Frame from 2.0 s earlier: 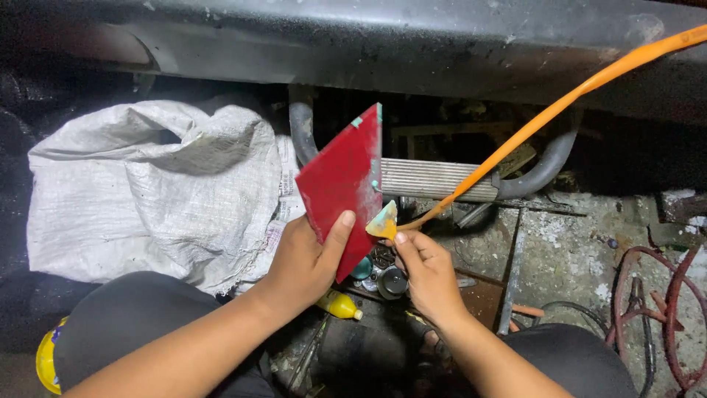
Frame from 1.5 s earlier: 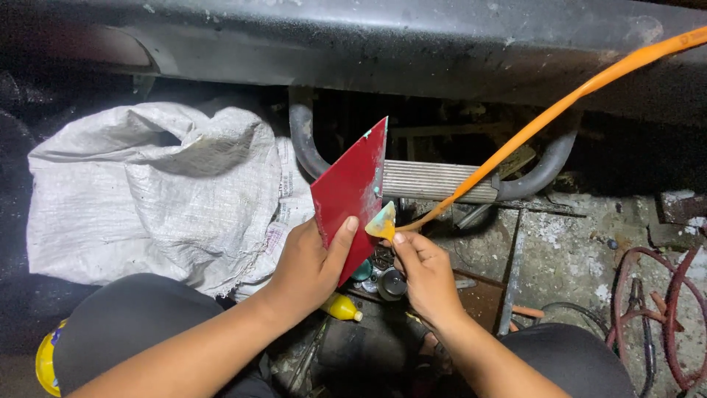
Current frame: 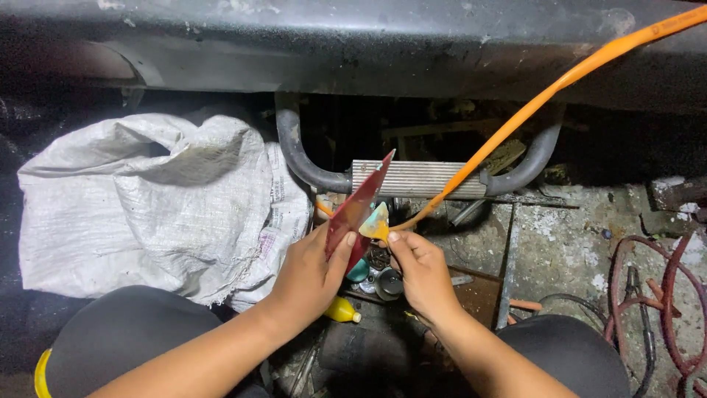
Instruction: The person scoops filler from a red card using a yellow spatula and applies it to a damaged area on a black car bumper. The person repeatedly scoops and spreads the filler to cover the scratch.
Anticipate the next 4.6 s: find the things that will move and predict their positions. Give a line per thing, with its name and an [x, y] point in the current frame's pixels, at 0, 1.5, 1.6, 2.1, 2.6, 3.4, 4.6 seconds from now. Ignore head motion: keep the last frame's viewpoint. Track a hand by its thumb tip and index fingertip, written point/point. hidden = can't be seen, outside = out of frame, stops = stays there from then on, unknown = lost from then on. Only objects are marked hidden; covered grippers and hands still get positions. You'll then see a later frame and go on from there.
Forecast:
red rectangular card: [358, 212] [362, 217] [362, 218] [358, 241] [350, 243] [343, 243] [367, 255]
yellow spatula: [379, 229] [384, 223] [384, 223] [400, 202] [392, 230] [394, 232] [412, 241]
left hand: [354, 237]/[353, 242] [356, 243]/[358, 223] [356, 242]/[358, 223] [358, 245]/[365, 252] [338, 224]/[348, 205] [330, 221]/[345, 201] [354, 232]/[370, 215]
right hand: [390, 235]/[379, 244] [393, 224]/[377, 232] [396, 226]/[379, 234] [419, 209]/[397, 225] [408, 239]/[402, 215] [413, 242]/[405, 220] [423, 231]/[420, 255]

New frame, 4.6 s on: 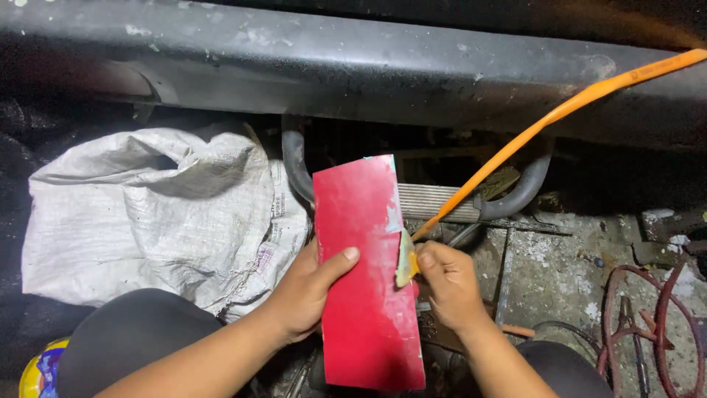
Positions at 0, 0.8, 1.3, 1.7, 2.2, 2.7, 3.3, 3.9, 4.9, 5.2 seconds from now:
red rectangular card: [366, 274] [310, 197] [372, 253] [360, 259] [324, 208] [349, 220] [362, 246] [338, 230] [360, 231] [359, 230]
yellow spatula: [410, 262] [410, 237] [415, 235] [433, 240] [421, 236] [393, 255] [427, 244] [412, 253] [409, 275] [425, 260]
left hand: [355, 252]/[370, 236] [314, 226]/[327, 220] [370, 277]/[374, 290] [348, 243]/[355, 229] [316, 219]/[321, 195] [355, 243]/[352, 243] [363, 258]/[366, 244] [326, 223]/[329, 202] [350, 260]/[363, 241] [352, 254]/[360, 232]
right hand: [420, 253]/[416, 277] [421, 248]/[421, 265] [419, 247]/[411, 245] [442, 261]/[439, 240] [434, 245]/[426, 236] [401, 263]/[393, 269] [435, 258]/[429, 242] [426, 267]/[418, 250] [419, 275]/[413, 291] [435, 265]/[425, 274]

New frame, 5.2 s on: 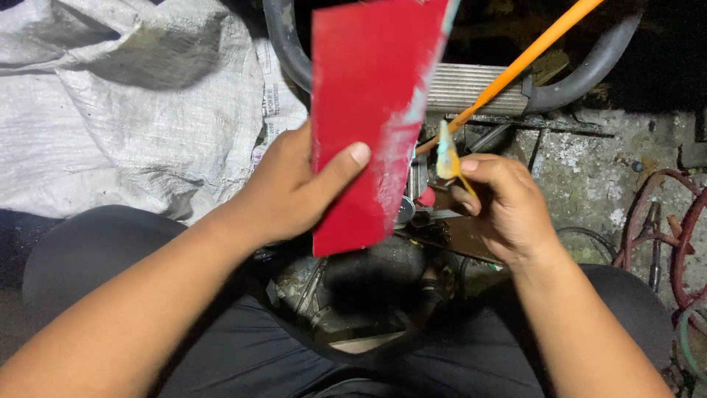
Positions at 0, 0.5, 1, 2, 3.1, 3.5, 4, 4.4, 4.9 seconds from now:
red rectangular card: [370, 119] [358, 158] [291, 50] [381, 150] [366, 194] [347, 72] [362, 158] [311, 60] [361, 113]
yellow spatula: [453, 163] [436, 176] [455, 158] [505, 155] [432, 229] [532, 113] [438, 155] [466, 149] [420, 152]
left hand: [361, 152]/[372, 124] [343, 128]/[371, 102] [302, 116]/[323, 81] [383, 172]/[407, 127] [388, 217]/[384, 222] [338, 115]/[345, 99] [361, 123]/[362, 98] [333, 95]/[326, 83] [375, 141]/[370, 166]
right hand: [466, 168]/[452, 179] [453, 187]/[454, 161] [471, 167]/[455, 180] [521, 168]/[503, 172] [439, 226]/[440, 221] [533, 146]/[549, 125] [458, 167]/[451, 148] [483, 170]/[476, 151] [433, 165]/[423, 154]

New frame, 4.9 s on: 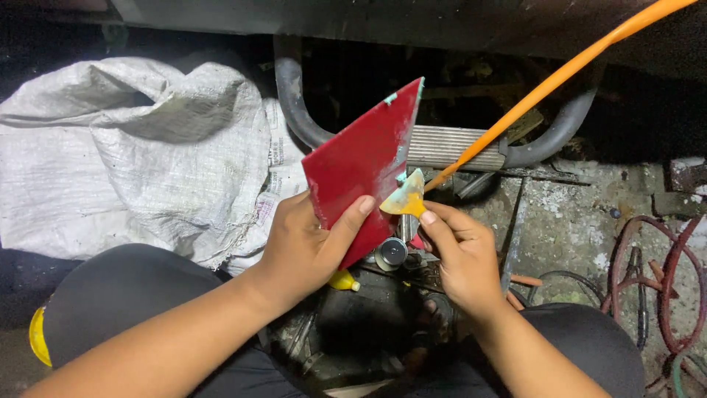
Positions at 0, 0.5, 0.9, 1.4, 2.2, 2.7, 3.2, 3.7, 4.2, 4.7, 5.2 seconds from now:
red rectangular card: [360, 171] [378, 185] [359, 206] [329, 137] [364, 178] [339, 181] [355, 164] [366, 212] [316, 153] [349, 162] [374, 176]
yellow spatula: [411, 201] [432, 189] [419, 202] [417, 196] [432, 186] [427, 196] [408, 202] [431, 201] [442, 186] [396, 199] [402, 199]
left hand: [372, 195]/[368, 216] [378, 208]/[374, 220] [358, 176]/[360, 153] [347, 180]/[342, 181] [375, 208]/[360, 222] [328, 154]/[334, 134] [357, 197]/[351, 207] [377, 192]/[368, 180] [308, 142]/[304, 116] [355, 187]/[355, 170] [376, 203]/[365, 210]
right hand: [423, 214]/[414, 203] [448, 204]/[437, 194] [435, 217]/[431, 199] [438, 211]/[426, 201] [450, 201]/[434, 191] [447, 210]/[441, 195] [425, 208]/[410, 206] [450, 217]/[442, 197] [463, 207]/[456, 192] [414, 208]/[396, 201] [416, 206]/[400, 199]

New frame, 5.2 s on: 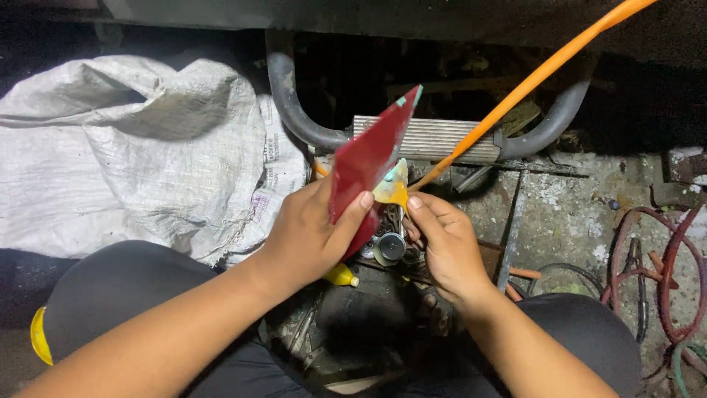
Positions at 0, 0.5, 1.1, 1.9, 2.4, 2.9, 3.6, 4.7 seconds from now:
red rectangular card: [367, 169] [350, 188] [322, 132] [361, 172] [356, 155] [375, 57] outside outside
yellow spatula: [397, 192] [406, 185] [410, 185] [427, 173] [469, 126] outside outside outside
left hand: [369, 196]/[358, 204] [354, 170]/[346, 164] [343, 163]/[337, 179] [367, 198]/[361, 203] [351, 137]/[348, 125] outside outside outside
right hand: [410, 199]/[395, 193] [421, 203]/[418, 181] [430, 195]/[421, 187] [444, 184]/[428, 178] [474, 153]/[459, 133] outside outside outside

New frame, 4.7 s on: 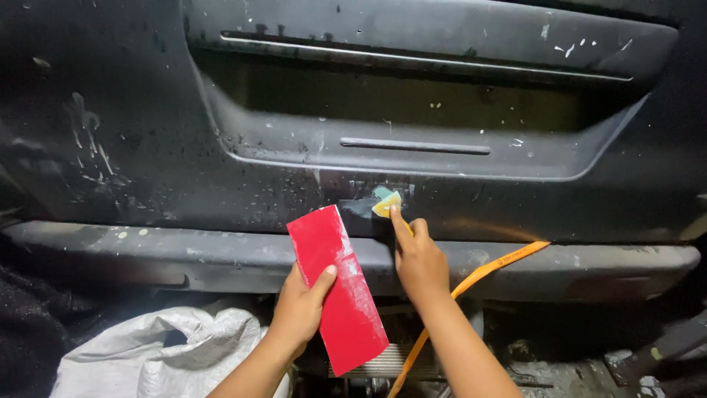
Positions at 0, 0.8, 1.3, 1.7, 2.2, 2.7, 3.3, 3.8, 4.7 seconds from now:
red rectangular card: [338, 290] [343, 236] [350, 235] [355, 211] [356, 238] [357, 238] [355, 239] [310, 278] [342, 226]
yellow spatula: [392, 209] [428, 246] [437, 269] [442, 275] [448, 279] [445, 285] [447, 281] [398, 215] [413, 286]
left hand: [332, 265]/[332, 263] [349, 250]/[374, 217] [367, 244]/[386, 221] [374, 218]/[394, 194] [373, 250]/[394, 228] [377, 247]/[395, 226] [373, 251]/[393, 226] [314, 292]/[341, 257] [359, 238]/[378, 208]
right hand: [403, 245]/[393, 210] [430, 276]/[431, 247] [437, 298]/[443, 270] [440, 302]/[445, 276] [445, 306]/[452, 279] [442, 312]/[449, 288] [443, 308]/[451, 281] [406, 250]/[402, 216] [410, 313]/[417, 286]

